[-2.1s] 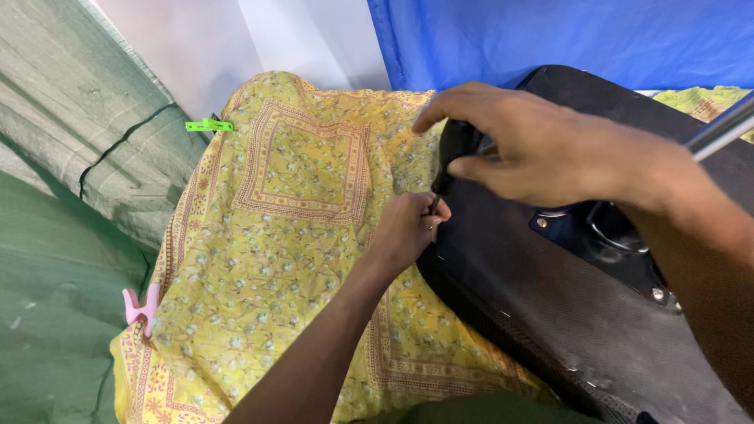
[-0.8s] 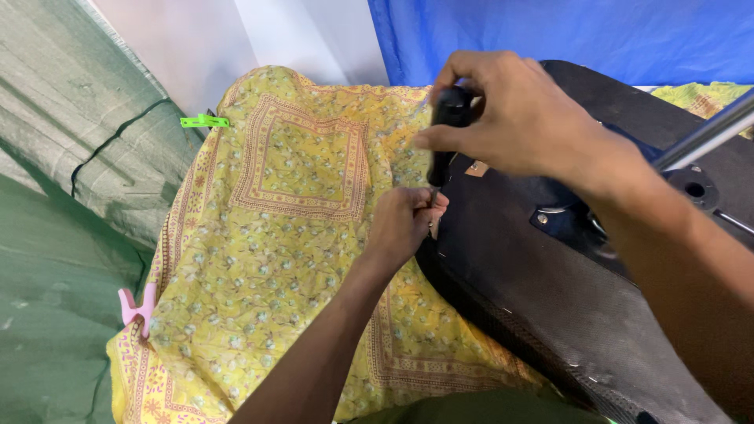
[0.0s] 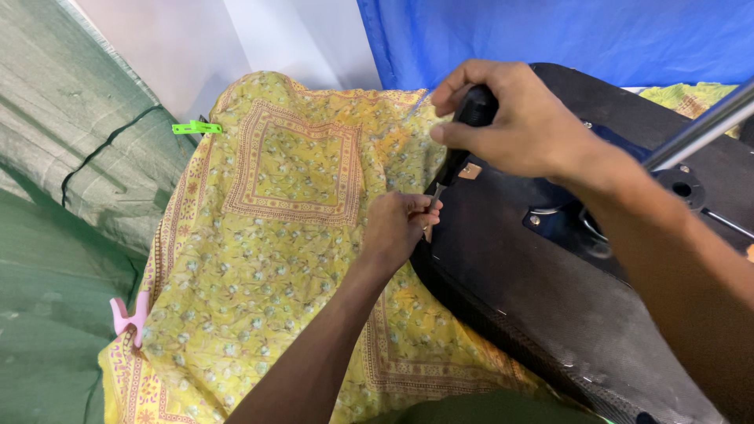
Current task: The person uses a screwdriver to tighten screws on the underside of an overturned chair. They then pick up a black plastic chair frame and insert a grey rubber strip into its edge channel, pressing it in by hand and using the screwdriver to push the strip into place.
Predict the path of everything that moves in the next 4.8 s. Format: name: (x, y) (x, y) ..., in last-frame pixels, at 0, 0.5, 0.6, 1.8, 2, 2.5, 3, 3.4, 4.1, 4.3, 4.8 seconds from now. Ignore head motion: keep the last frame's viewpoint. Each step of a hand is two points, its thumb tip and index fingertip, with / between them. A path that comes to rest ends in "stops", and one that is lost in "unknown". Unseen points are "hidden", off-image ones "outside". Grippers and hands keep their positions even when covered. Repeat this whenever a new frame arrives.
black-handled screwdriver: (454, 155) (447, 160) (447, 163) (460, 146) (466, 146) (464, 144) (483, 142) (487, 127) (489, 139) (493, 142) (480, 151)
left hand: (434, 216)/(435, 204) (443, 224)/(435, 215) (441, 223)/(435, 215) (472, 171)/(462, 149) (475, 174)/(470, 164) (483, 162)/(471, 167) (491, 163)/(487, 157) (489, 165)/(477, 167) (492, 166)/(475, 161) (487, 169)/(476, 163) (482, 184)/(475, 190)
right hand: (426, 129)/(432, 98) (426, 140)/(467, 120) (424, 136)/(472, 119) (455, 152)/(450, 124) (449, 150)/(486, 128) (442, 169)/(456, 124) (465, 160)/(463, 136) (454, 114)/(453, 138) (451, 121)/(459, 157) (453, 111)/(457, 155) (456, 109)/(473, 151)

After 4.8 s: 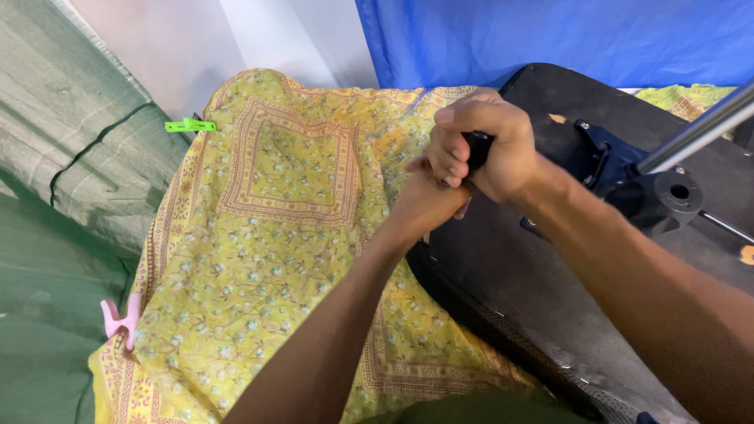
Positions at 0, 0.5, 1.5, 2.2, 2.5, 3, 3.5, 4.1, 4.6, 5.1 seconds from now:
black-handled screwdriver: (471, 153) (452, 148) (462, 155) (466, 162) (455, 163) (460, 162) (455, 150) (483, 129) (469, 155) (467, 140)
left hand: (473, 186)/(466, 193) (475, 171)/(465, 179) (478, 192)/(465, 199) (488, 187)/(481, 195) (470, 168)/(455, 174) (482, 192)/(475, 197) (475, 160)/(468, 155) (479, 174)/(461, 189) (488, 186)/(479, 200) (481, 168)/(470, 142)
right hand: (448, 111)/(464, 153) (415, 125)/(433, 136) (427, 129)/(453, 151) (454, 117)/(452, 142) (439, 94)/(447, 136) (421, 142)/(442, 161) (416, 113)/(433, 134) (447, 104)/(449, 152) (447, 125)/(457, 151) (448, 91)/(446, 134)

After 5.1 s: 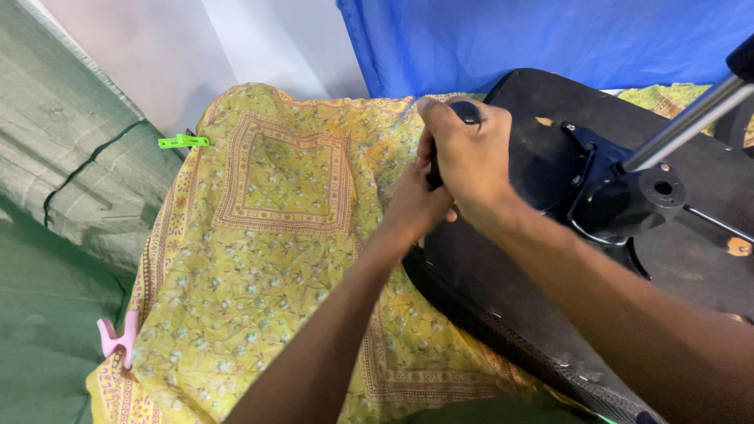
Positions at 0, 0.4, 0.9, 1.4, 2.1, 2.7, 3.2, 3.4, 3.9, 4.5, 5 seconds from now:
black-handled screwdriver: (445, 147) (442, 155) (440, 153) (451, 147) (444, 166) (408, 164) (428, 167) (424, 159) (449, 167) (451, 162) (440, 156)
left hand: (461, 173)/(449, 149) (470, 179)/(455, 179) (467, 178)/(460, 168) (470, 182)/(449, 146) (453, 196)/(454, 206) (428, 182)/(411, 184) (443, 189)/(437, 197) (439, 180)/(432, 188) (467, 196)/(460, 180) (469, 202)/(471, 204) (458, 184)/(448, 179)
right hand: (423, 101)/(423, 142) (414, 116)/(430, 140) (413, 134)/(423, 148) (435, 110)/(435, 142) (447, 176)/(417, 146) (389, 174)/(414, 150) (416, 195)/(413, 157) (404, 184)/(420, 145) (408, 163)/(411, 182) (413, 158)/(434, 181) (401, 145)/(412, 173)

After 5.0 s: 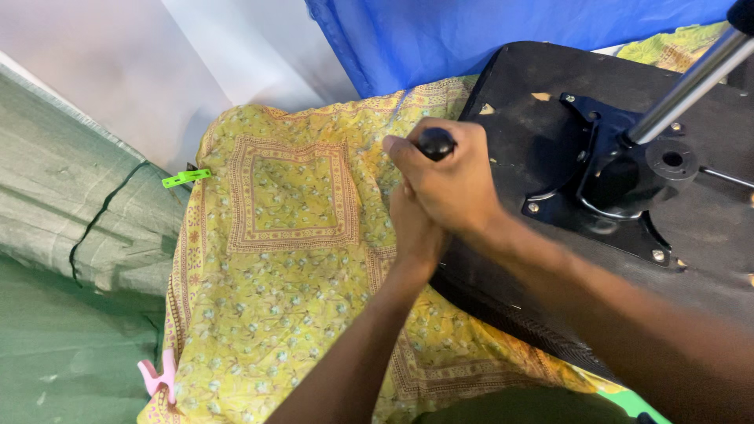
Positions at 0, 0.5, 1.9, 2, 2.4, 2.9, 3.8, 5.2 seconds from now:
black-handled screwdriver: (434, 148) (441, 139) (456, 169) (462, 168) (478, 137) (448, 156) (457, 127) (445, 163)
left hand: (456, 176)/(446, 170) (458, 174)/(450, 172) (483, 198)/(476, 204) (486, 205)/(478, 208) (475, 176)/(457, 189) (482, 181)/(475, 178) (472, 175)/(458, 166) (474, 195)/(463, 196)
right hand: (389, 142)/(403, 170) (395, 134)/(417, 166) (430, 178)/(428, 176) (430, 171)/(446, 184) (444, 104)/(446, 150) (421, 149)/(427, 153) (419, 95)/(423, 138) (416, 119)/(424, 151)

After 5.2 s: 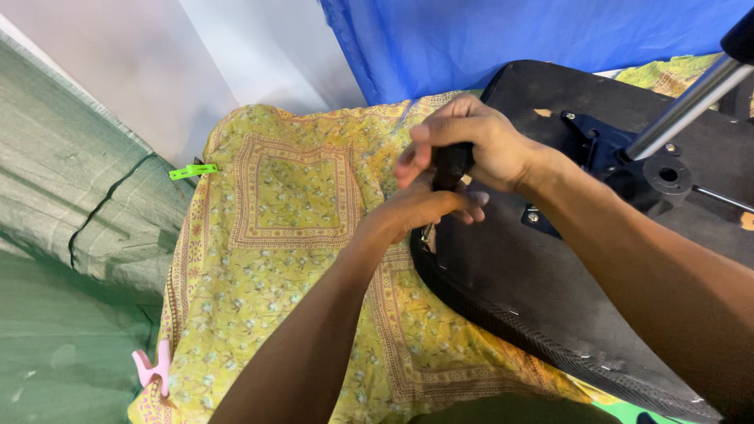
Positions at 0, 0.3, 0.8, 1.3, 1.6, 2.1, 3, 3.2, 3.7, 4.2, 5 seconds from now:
black-handled screwdriver: (449, 168) (446, 153) (464, 129) (443, 149) (453, 134) (448, 167) (498, 172) (508, 153) (444, 282) (353, 261) (414, 260)
black office chair seat: (598, 226) (598, 226) (598, 226) (598, 226) (598, 226) (598, 226) (598, 226) (598, 226) (598, 226) (598, 226) (548, 253)
left hand: (478, 199)/(467, 199) (468, 179)/(454, 175) (473, 172)/(461, 167) (469, 177)/(461, 171) (458, 175)/(445, 182) (472, 207)/(466, 204) (459, 256)/(433, 229) (447, 249)/(424, 218) (418, 246)/(432, 249) (383, 239)/(359, 248) (437, 256)/(424, 269)
right hand: (420, 128)/(428, 160) (415, 118)/(433, 159) (425, 98)/(428, 141) (412, 128)/(426, 154) (418, 108)/(424, 143) (405, 140)/(436, 161) (450, 161)/(459, 181) (459, 169)/(478, 183) (446, 276)/(435, 265) (532, 192)/(527, 187) (674, 40)/(649, 48)

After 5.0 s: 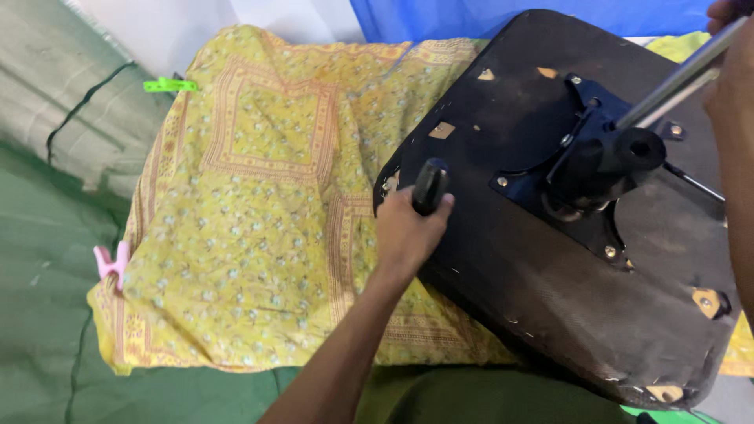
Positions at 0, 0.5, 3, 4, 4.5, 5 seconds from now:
black-handled screwdriver: (426, 198) (290, 237) (353, 255) (600, 257) (633, 249) (616, 228)
black office chair seat: (565, 206) (556, 208) (484, 212) (658, 212) (721, 212) (710, 204)
yellow patterned cloth: (277, 206) (277, 206) (277, 206) (590, 258) (595, 250) (580, 251)
left hand: (450, 197)/(434, 208) (310, 244)/(303, 237) (358, 250)/(343, 228) (615, 261)/(614, 235) (652, 250)/(639, 226) (637, 225)/(611, 211)
right hand: outside/(723, 17) (713, 22)/(695, 13) (485, 23)/(482, 7) (638, 298)/(639, 255) (701, 186)/(706, 157) (717, 165)/(727, 139)

